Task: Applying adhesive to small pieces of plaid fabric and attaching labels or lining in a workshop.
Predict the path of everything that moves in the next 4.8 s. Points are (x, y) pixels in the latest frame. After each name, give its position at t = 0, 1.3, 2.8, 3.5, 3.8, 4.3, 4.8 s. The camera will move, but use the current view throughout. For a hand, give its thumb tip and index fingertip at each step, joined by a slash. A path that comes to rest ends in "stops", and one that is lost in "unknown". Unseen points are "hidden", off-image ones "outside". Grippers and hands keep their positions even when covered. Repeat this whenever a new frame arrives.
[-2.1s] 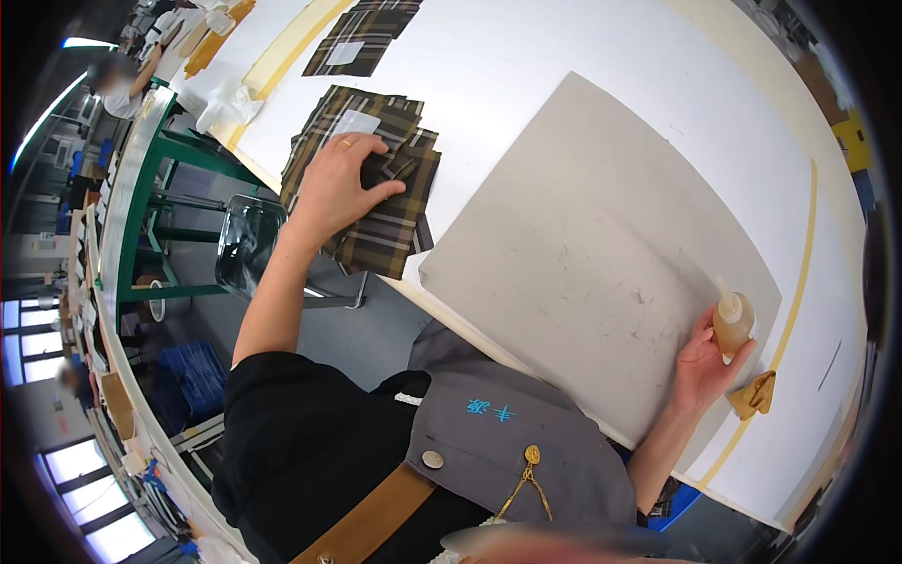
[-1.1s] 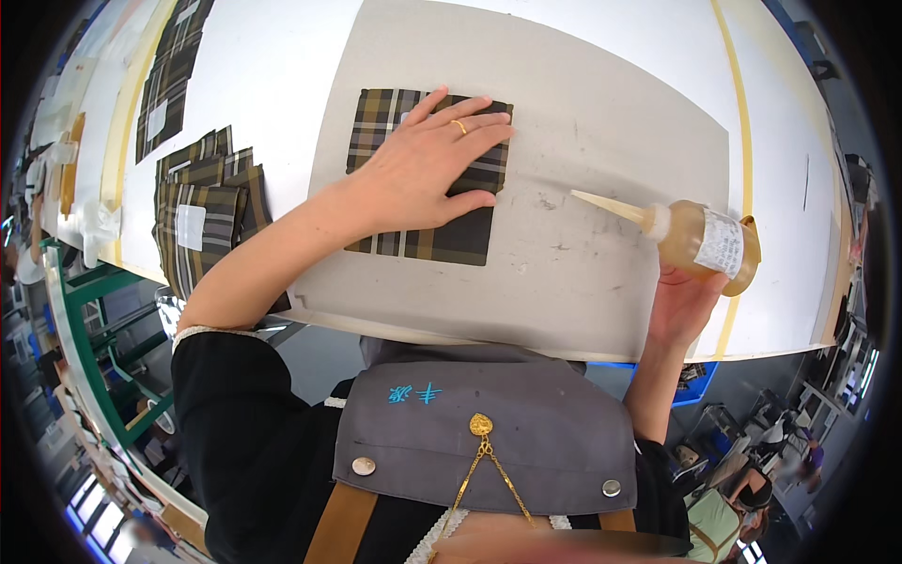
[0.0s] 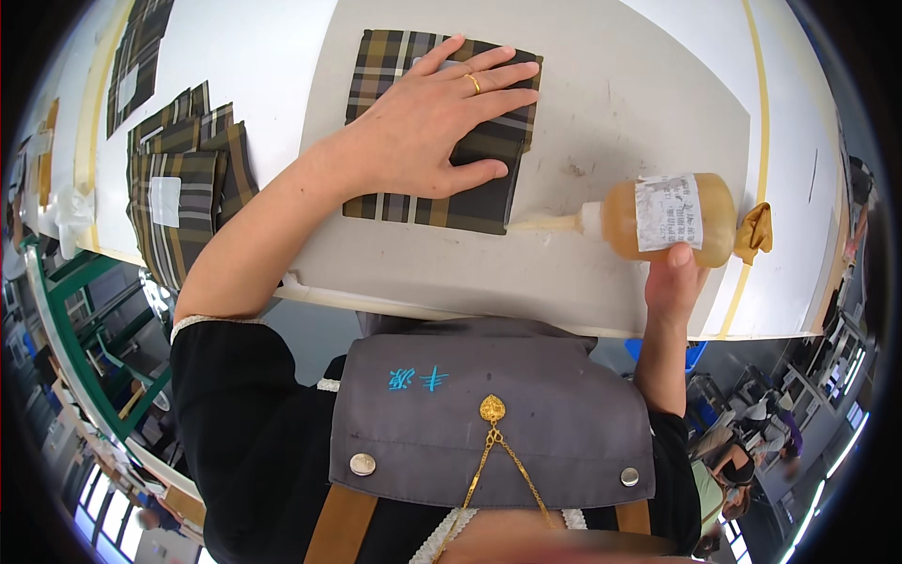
squeeze bottle of amber glue: (660, 219) (580, 252) (565, 155) (697, 127) (690, 124) (698, 132) (708, 146)
plaid fabric piece with white patch: (441, 133) (420, 119) (379, 130) (421, 105) outside hidden hidden
left hand: (487, 155)/(534, 95) (495, 165)/(513, 120) (403, 59)/(396, 46) (447, 36)/(438, 18) outside outside outside
right hand: (673, 250)/(685, 189) (563, 303)/(611, 229) (558, 207)/(597, 116) (735, 150)/(706, 111) (731, 150)/(702, 112) (733, 156)/(704, 116) (743, 174)/(715, 128)

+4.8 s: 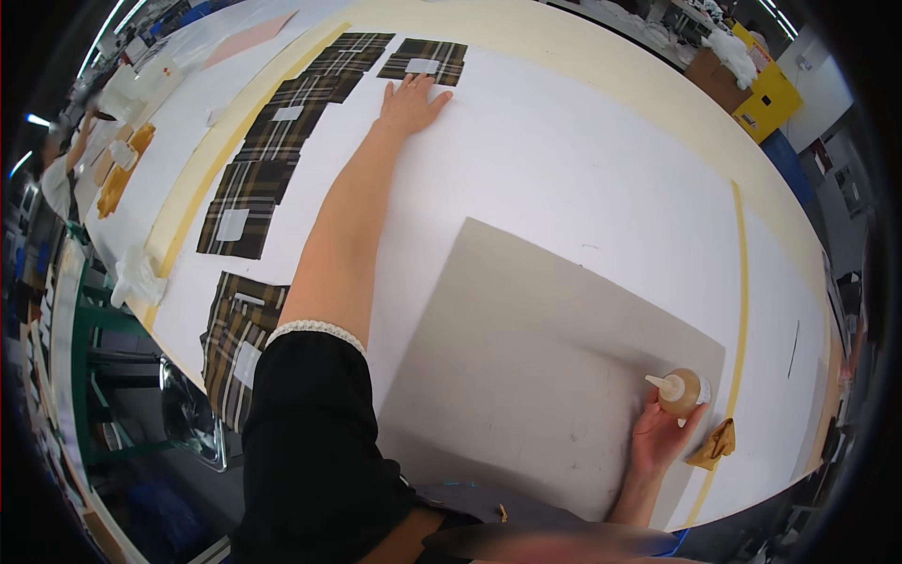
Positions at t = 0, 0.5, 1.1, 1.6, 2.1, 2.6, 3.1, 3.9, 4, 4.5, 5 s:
squeeze bottle of amber glue: (679, 391) (689, 384) (680, 377) (679, 382) (684, 394) (682, 392) (683, 376) (680, 411) (684, 428) (660, 436) (652, 437)
plaid fabric piece with white patch: (424, 61) (403, 78) (403, 78) (403, 78) (422, 59) (420, 57) (397, 78) hidden hidden hidden hidden
plaid fabric piece with white patch: (240, 372) (240, 372) (240, 372) (240, 372) (240, 372) (240, 372) (240, 372) (526, 389) (527, 377) (529, 374) hidden
left hand: (447, 93)/(429, 75) (372, 170)/(363, 142) (274, 368)/(268, 346) (407, 172)/(395, 135) (467, 96)/(439, 73) (456, 96)/(426, 72) (263, 314)/(266, 292) (547, 336)/(544, 318) (547, 330)/(557, 302) (543, 397)/(565, 356) unknown
right hand: (705, 405)/(687, 375) (707, 398)/(684, 364) (702, 389)/(677, 360) (703, 395)/(684, 365) (705, 402)/(681, 372) (704, 401)/(677, 370) (705, 387)/(676, 358) (702, 432)/(687, 397) (698, 447)/(692, 414) (664, 457)/(682, 425) (653, 456)/(675, 425)

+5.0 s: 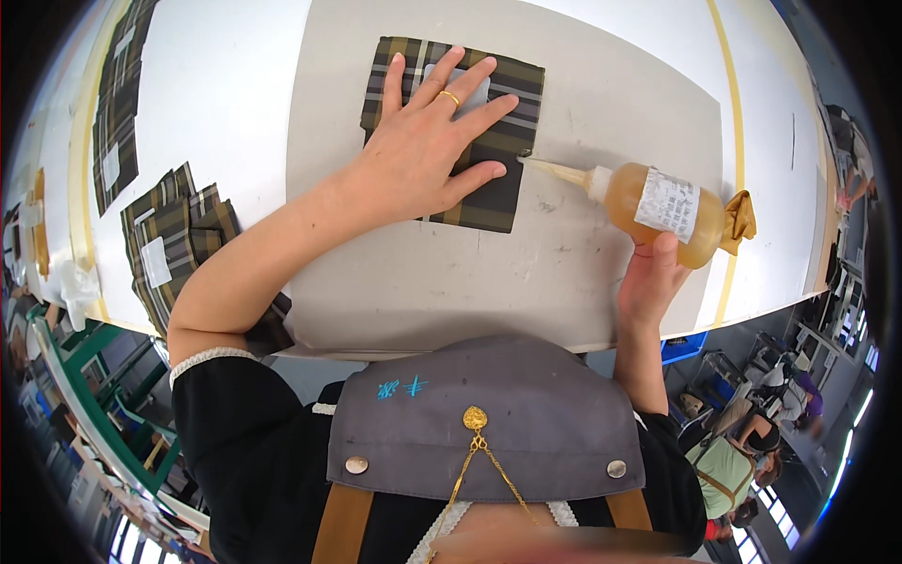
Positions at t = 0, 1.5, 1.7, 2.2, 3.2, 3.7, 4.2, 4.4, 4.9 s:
squeeze bottle of amber glue: (658, 209) (693, 218) (683, 251) (656, 274) (600, 185) (581, 177) (626, 199) (705, 129) (685, 129)
plaid fabric piece with white patch: hidden (485, 150) (484, 146) (478, 156) (462, 150) (463, 147) (466, 146) (475, 138) (486, 125)
right hand: (667, 234)/(684, 194) (716, 238)/(706, 197) (702, 273)/(698, 233) (665, 300)/(675, 259) (579, 243)/(641, 141) (551, 240)/(623, 128) (652, 232)/(652, 142) (748, 162)/(694, 107) (723, 147)/(690, 110)

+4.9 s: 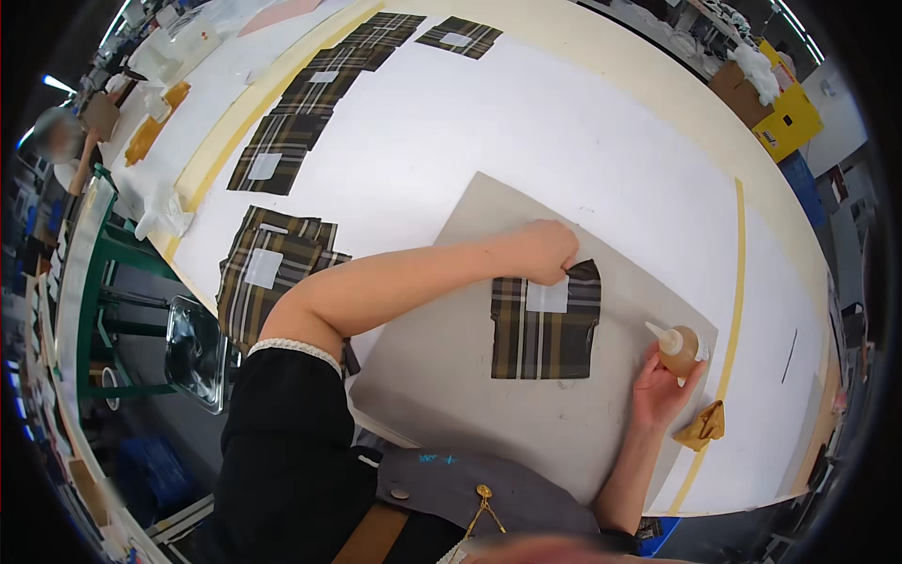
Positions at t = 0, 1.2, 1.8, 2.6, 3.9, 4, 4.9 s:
squeeze bottle of amber glue: (678, 350) (685, 355) (687, 349) (684, 352) (661, 384) (661, 385) (627, 448)
plaid fabric piece with white patch: (545, 319) (432, 55) (448, 51) stops
plaid fabric piece with white patch: (266, 283) (266, 283) (267, 296) (269, 299) (519, 319) (535, 319) (533, 319)
left hand: (556, 276)/(553, 267) (414, 64)/(399, 74) (285, 257)/(289, 243) (297, 250)/(289, 244) unknown
right hand: (703, 363)/(687, 335) (703, 365)/(679, 334) (703, 361)/(684, 329) (702, 364)/(682, 333) (657, 399)/(683, 379) (660, 398)/(684, 377) (620, 470)/(650, 444)

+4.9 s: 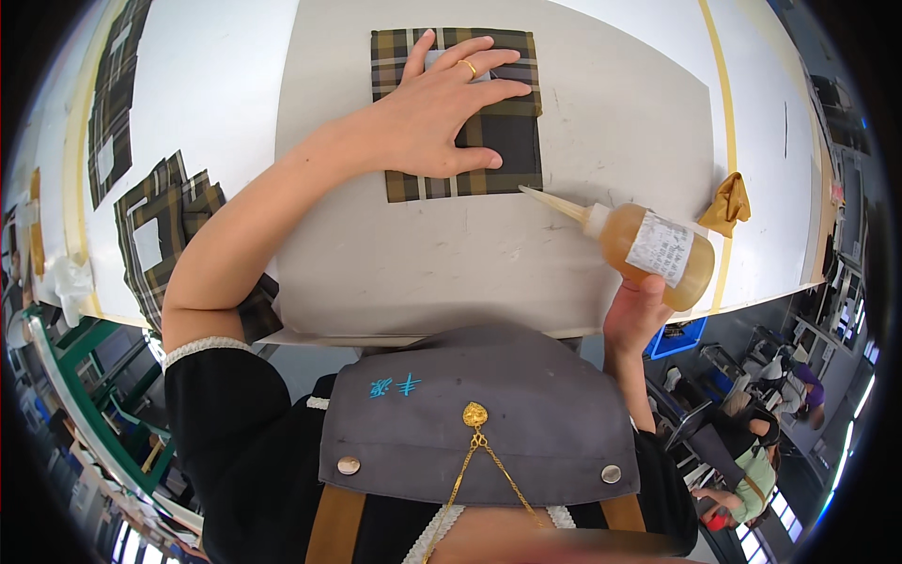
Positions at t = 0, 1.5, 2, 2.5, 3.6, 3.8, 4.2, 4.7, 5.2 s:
squeeze bottle of amber glue: (651, 250) (547, 123) (575, 143) (669, 111) (667, 119) (664, 112) (680, 112) (674, 125) (681, 158)
plaid fabric piece with white patch: (458, 113) (466, 115) (464, 114) (468, 114) outside outside outside stops
plaid fabric piece with white patch: (156, 257) (156, 257) (156, 257) (156, 257) (156, 257) (156, 257) (156, 257) (172, 268) (448, 134)
left hand: (485, 152)/(522, 91) (436, 65)/(431, 52) (441, 66)/(432, 53) (463, 69)/(460, 34) outside outside (171, 81)/(166, 89) (160, 213)/(151, 204) (459, 75)/(459, 49)
right hand: (653, 283)/(677, 239) (516, 174)/(597, 86) (574, 180)/(602, 111) (713, 129)/(671, 91) (706, 135)/(670, 98) (704, 130)/(667, 94) (709, 128)/(670, 89) (703, 138)/(662, 102) (718, 186)/(687, 138)

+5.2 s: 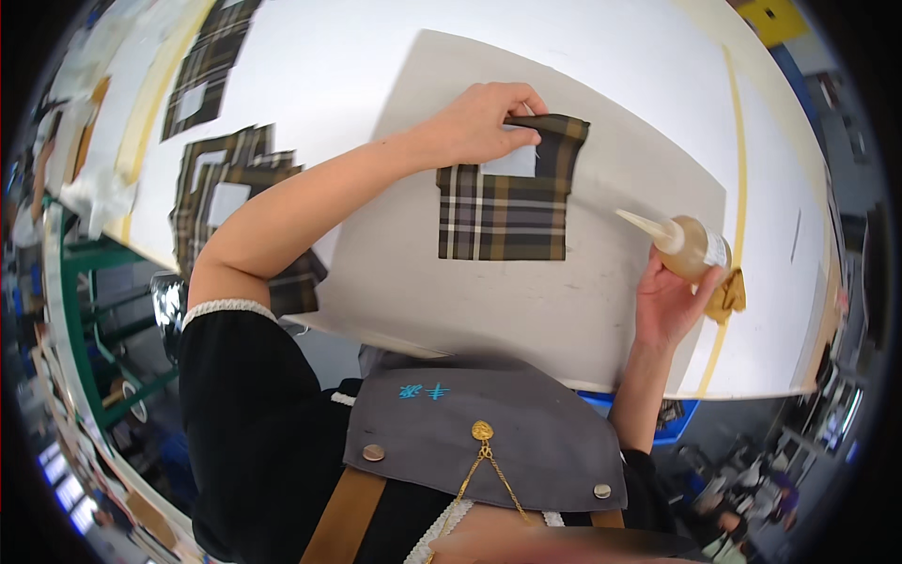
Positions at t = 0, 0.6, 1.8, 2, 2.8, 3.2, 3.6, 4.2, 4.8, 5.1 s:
squeeze bottle of amber glue: (689, 247) (684, 259) (661, 342) (644, 342) (619, 277) (621, 225) (588, 213) (606, 243) (692, 220) (697, 221)
plaid fabric piece with white patch: (510, 189) (517, 189) (519, 191) (520, 189) (525, 182) (520, 193) (521, 192) (522, 183) (528, 203) (440, 12)
left hand: (529, 145)/(533, 123) (551, 220)/(572, 176) (550, 238)/(575, 175) unknown
right hand: (717, 272)/(697, 231) (693, 275)/(705, 248) (664, 367)/(681, 331) (636, 366)/(666, 334) (640, 304)/(635, 256) (611, 254)/(650, 209) (557, 247)/(630, 191) (623, 266)/(631, 212) (725, 241)/(706, 209) (726, 238)/(706, 211)

